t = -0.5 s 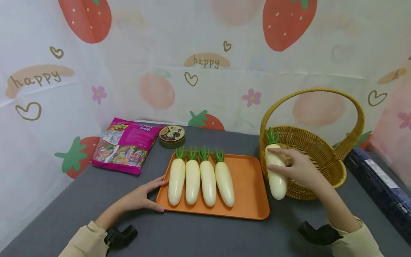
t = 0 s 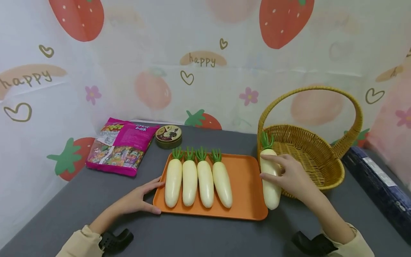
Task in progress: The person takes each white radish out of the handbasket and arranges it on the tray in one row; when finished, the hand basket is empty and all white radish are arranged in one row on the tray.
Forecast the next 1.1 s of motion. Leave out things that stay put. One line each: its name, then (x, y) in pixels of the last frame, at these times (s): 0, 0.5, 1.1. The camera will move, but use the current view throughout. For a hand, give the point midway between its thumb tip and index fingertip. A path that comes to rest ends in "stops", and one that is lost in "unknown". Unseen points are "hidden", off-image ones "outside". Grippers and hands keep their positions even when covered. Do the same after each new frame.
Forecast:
white radish with green leaves: (270, 178) (258, 182) (247, 187)
right hand: (254, 164) (242, 169) (233, 175)

